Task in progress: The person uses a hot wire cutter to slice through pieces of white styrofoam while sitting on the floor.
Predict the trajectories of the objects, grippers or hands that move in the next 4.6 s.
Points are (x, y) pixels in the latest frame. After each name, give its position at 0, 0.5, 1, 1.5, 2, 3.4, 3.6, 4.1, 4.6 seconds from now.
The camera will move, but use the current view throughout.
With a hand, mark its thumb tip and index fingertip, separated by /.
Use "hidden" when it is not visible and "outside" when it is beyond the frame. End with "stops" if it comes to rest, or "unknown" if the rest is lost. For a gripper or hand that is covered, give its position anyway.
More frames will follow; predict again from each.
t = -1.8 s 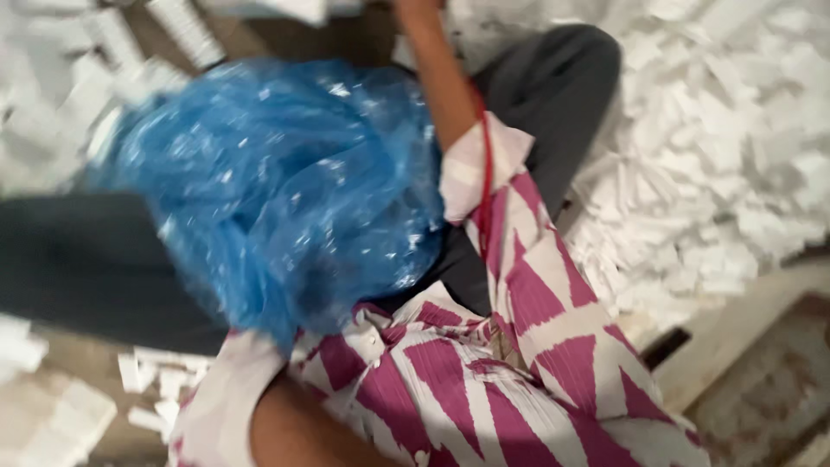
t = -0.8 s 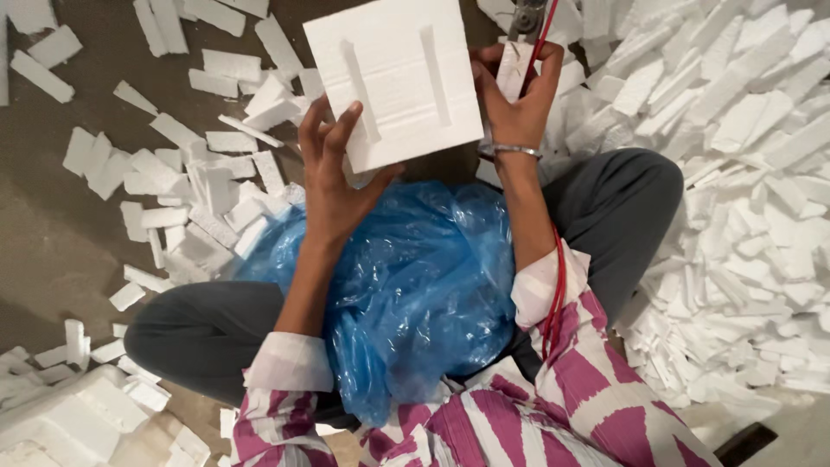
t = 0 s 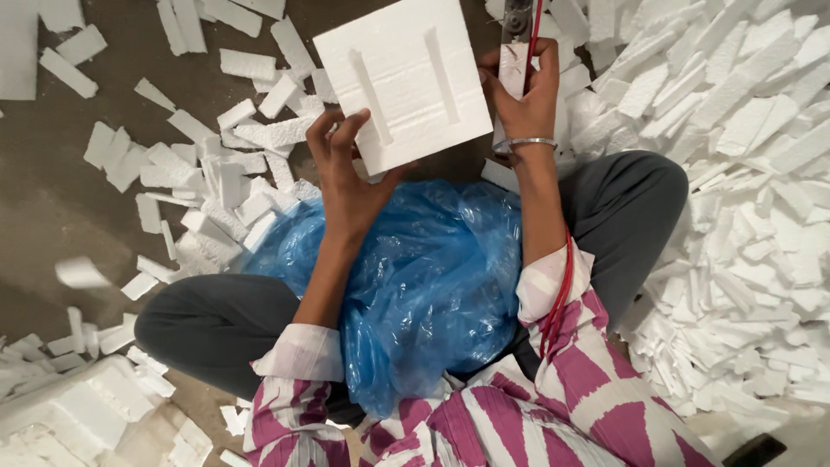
hot wire cutter with red cable: (516, 32) (533, 11) (469, 59) (451, 86) (426, 97) outside outside outside outside
square white styrofoam block: (405, 83) (403, 75) (404, 88) (399, 93) (394, 96) outside hidden hidden hidden
left hand: (410, 161)/(361, 109) (411, 156)/(360, 108) (413, 160)/(370, 110) (412, 165)/(370, 111) (405, 165)/(352, 111) (361, 133)/(304, 93) (375, 46)/outside outside outside
right hand: (478, 69)/(510, 51) (494, 55)/(524, 42) (487, 164)/(501, 141) (473, 167)/(483, 148) (443, 177)/(453, 162) (531, 47)/(563, 46) (520, 36)/(552, 38) (523, 25)/(561, 22) (519, 8)/outside

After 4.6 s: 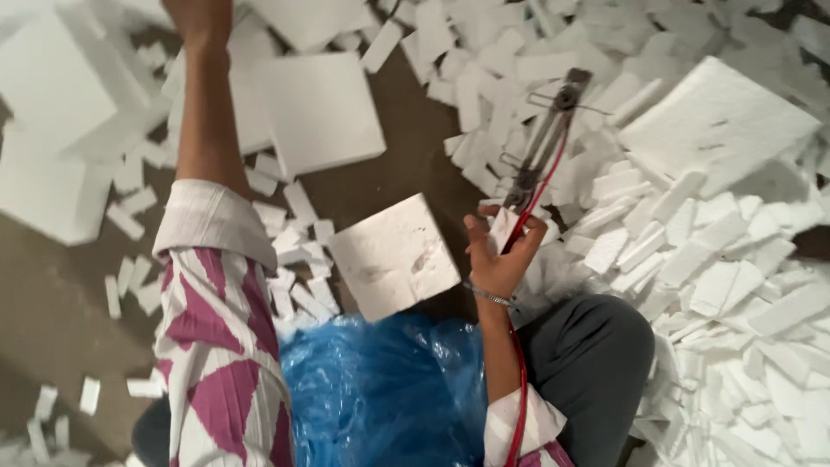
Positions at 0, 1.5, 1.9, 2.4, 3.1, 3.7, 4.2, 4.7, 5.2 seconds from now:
hot wire cutter with red cable: (545, 145) (515, 178) (517, 184) (498, 190) (504, 200) (414, 262) (416, 260) (390, 272) (358, 285)
square white styrofoam block: (326, 112) (324, 137) (348, 277) (349, 290) (350, 286) (347, 285) (337, 285) stops
left hand: outside (304, 151)/(264, 141) (325, 313)/(299, 272) (378, 326)/(326, 283) (378, 322)/(330, 278) (377, 325)/(334, 278) (376, 325)/(329, 279) (374, 324)/(321, 281) (371, 325)/(318, 283)
right hand: (469, 220)/(511, 214) (443, 252)/(491, 240) (454, 249)/(494, 245) (453, 258)/(485, 252) (473, 268)/(495, 259) (429, 346)/(444, 330) (430, 330)/(444, 318) (406, 343)/(416, 325) (377, 357)/(387, 340)

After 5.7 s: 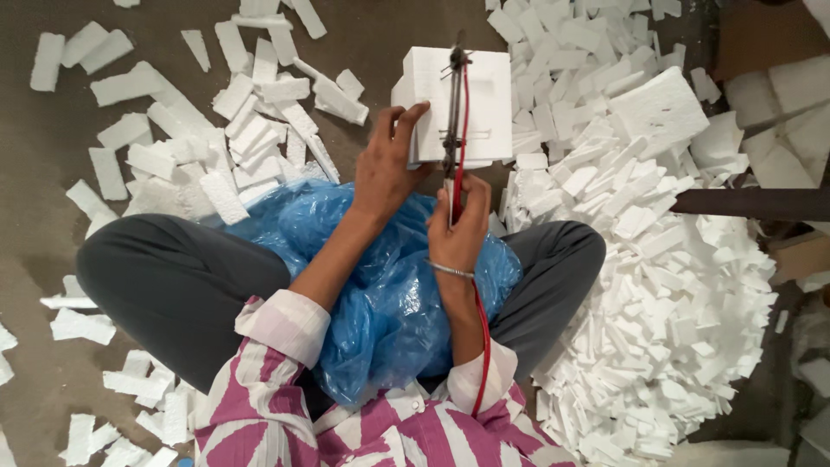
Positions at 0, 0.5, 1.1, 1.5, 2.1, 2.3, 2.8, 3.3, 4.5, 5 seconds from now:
hot wire cutter with red cable: (454, 114) (607, 75) (567, 84) (520, 104) (497, 116) (487, 115) (457, 113) (445, 117) (539, 68) (552, 91)
square white styrofoam block: (459, 106) (470, 137) (474, 110) (465, 110) (461, 110) (462, 108) (455, 106) (455, 107) (415, 110) hidden
worn, pitted styrofoam block: (437, 159) (437, 159) (437, 159) (437, 159) (437, 159) (437, 159) (437, 159) (437, 159) (437, 159) (434, 105)
left hand: (435, 166)/(423, 102) (404, 160)/(431, 116) (447, 171)/(431, 95) (438, 167)/(429, 96) (435, 168)/(429, 94) (434, 167)/(427, 93) (431, 164)/(419, 89) (434, 167)/(418, 92) (383, 137)/(356, 110) outside
right hand: (443, 189)/(454, 180) (541, 122)/(570, 125) (539, 159)/(548, 157) (510, 179)/(522, 171) (489, 183)/(502, 176) (479, 180)/(495, 172) (450, 184)/(463, 174) (445, 188)/(457, 175) (472, 135)/(511, 133) (472, 140)/(516, 141)

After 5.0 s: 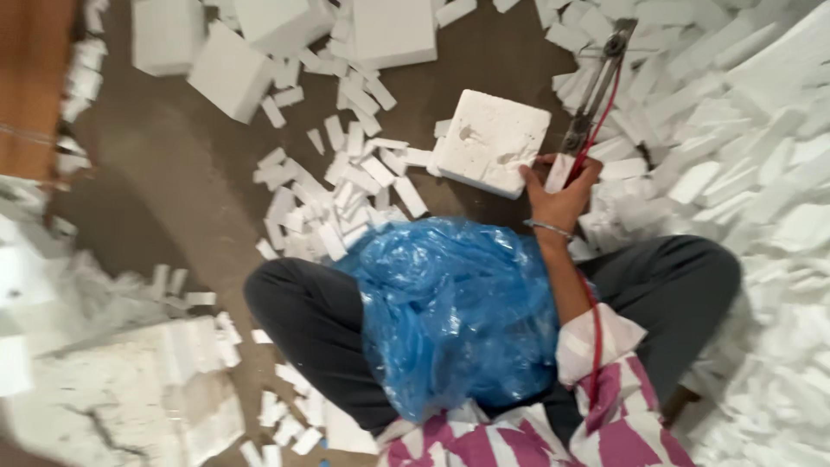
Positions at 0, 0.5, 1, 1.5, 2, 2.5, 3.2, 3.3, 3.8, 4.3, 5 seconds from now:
hot wire cutter with red cable: (597, 97) (594, 78) (604, 68) (609, 86) (617, 98) (611, 89) (529, 145) (524, 149) (518, 154) (484, 159) (459, 165)
square white styrofoam block: (394, 32) (394, 32) (414, 26) (491, 133) (496, 144) (491, 145) (484, 146) stops
left hand: (174, 300)/(170, 284) (325, 158)/(312, 137) (392, 62)/(377, 27) (461, 186)/(445, 143) (472, 204)/(449, 156) (480, 202)/(452, 158) (476, 201)/(448, 158) (476, 203)/(450, 157) (473, 202)/(449, 156) (469, 202)/(445, 161) (467, 201)/(443, 164)
right hand: (521, 168)/(570, 157) (529, 158)/(569, 149) (538, 150)/(574, 143) (549, 156)/(582, 153) (566, 167)/(594, 161) (572, 157)/(594, 158) (531, 217)/(543, 206) (527, 213)/(539, 202) (519, 215)/(530, 204) (485, 219)/(495, 209) (469, 225)/(478, 213)

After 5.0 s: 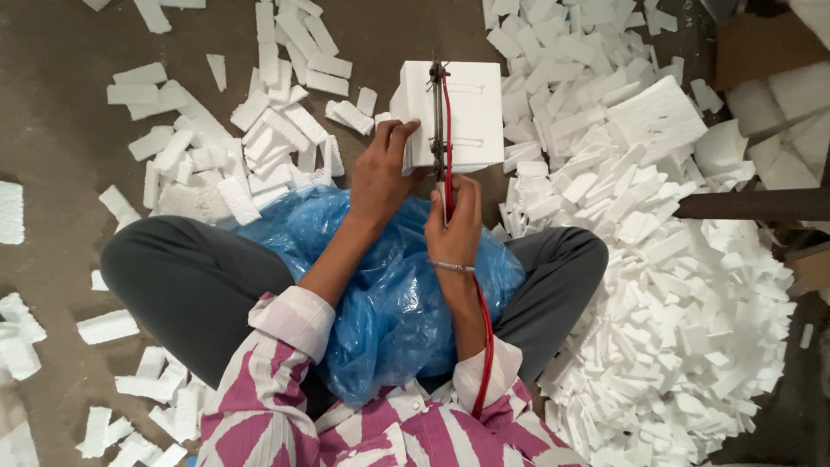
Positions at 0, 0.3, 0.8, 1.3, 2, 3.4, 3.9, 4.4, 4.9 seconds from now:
hot wire cutter with red cable: (438, 126) (557, 92) (573, 84) (529, 105) (486, 115) (474, 107) (556, 82) (534, 79) (560, 88)
square white styrofoam block: (453, 114) (458, 123) (465, 130) (457, 116) (448, 112) (446, 112) (455, 96) (436, 81) (389, 103)
worn, pitted styrofoam block: hidden hidden (426, 99) (426, 99) (426, 99) (426, 99) (426, 99) (426, 99) (469, 113)
left hand: (426, 167)/(415, 122) (421, 171)/(416, 125) (396, 130)/(384, 105) (435, 175)/(421, 102) (428, 172)/(415, 98) (420, 171)/(408, 101) (425, 157)/(397, 106) (421, 132)/(398, 95) (338, 131)/(309, 79)
right hand: (437, 189)/(448, 179) (514, 172)/(524, 169) (518, 131)/(545, 138) (513, 179)/(523, 176) (481, 181)/(492, 175) (462, 183)/(471, 182) (499, 134)/(531, 134) (468, 146)/(512, 141) (480, 142)/(524, 142)

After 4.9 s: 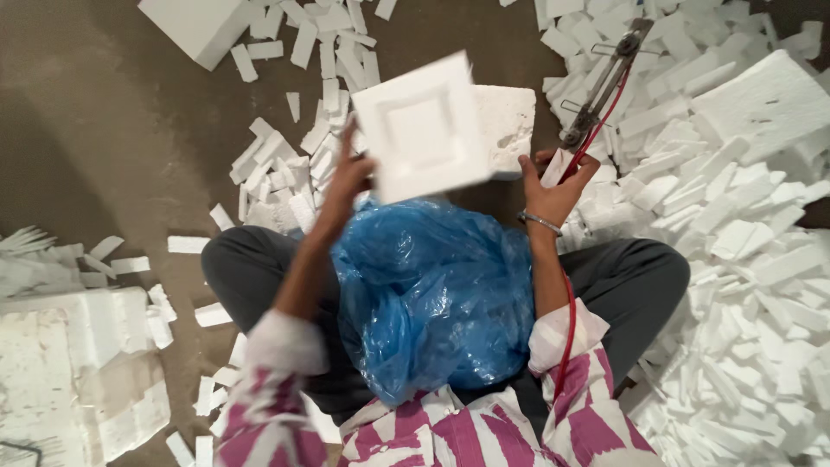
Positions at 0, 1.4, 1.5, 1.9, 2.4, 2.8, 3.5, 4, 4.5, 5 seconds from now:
hot wire cutter with red cable: (603, 91) (591, 77) (582, 82) (593, 85) (592, 89) (600, 92) (545, 110) (523, 125) (511, 125) (481, 128)
square white styrofoam block: hidden (359, 13) (427, 48) (481, 123) (482, 115) (485, 117) (480, 122) stops
worn, pitted styrofoam block: (502, 130) (481, 135) (478, 136) hidden hidden hidden hidden hidden hidden hidden
left hand: (373, 161)/(352, 118) (350, 72)/(311, 28) (404, 121)/(379, 70) (461, 186)/(446, 143) (463, 175)/(439, 127) (466, 178)/(444, 127) (466, 178)/(447, 127) (467, 177)/(449, 128) (468, 174)/(446, 127) (465, 175)/(440, 128)
right hand: (520, 156)/(568, 152) (528, 141)/(569, 132) (525, 141)/(564, 133) (534, 141)/(566, 139) (535, 143)/(566, 141) (542, 148)/(576, 144) (532, 187)/(549, 181) (521, 184)/(533, 179) (507, 187)/(521, 178) (478, 192)/(490, 181)

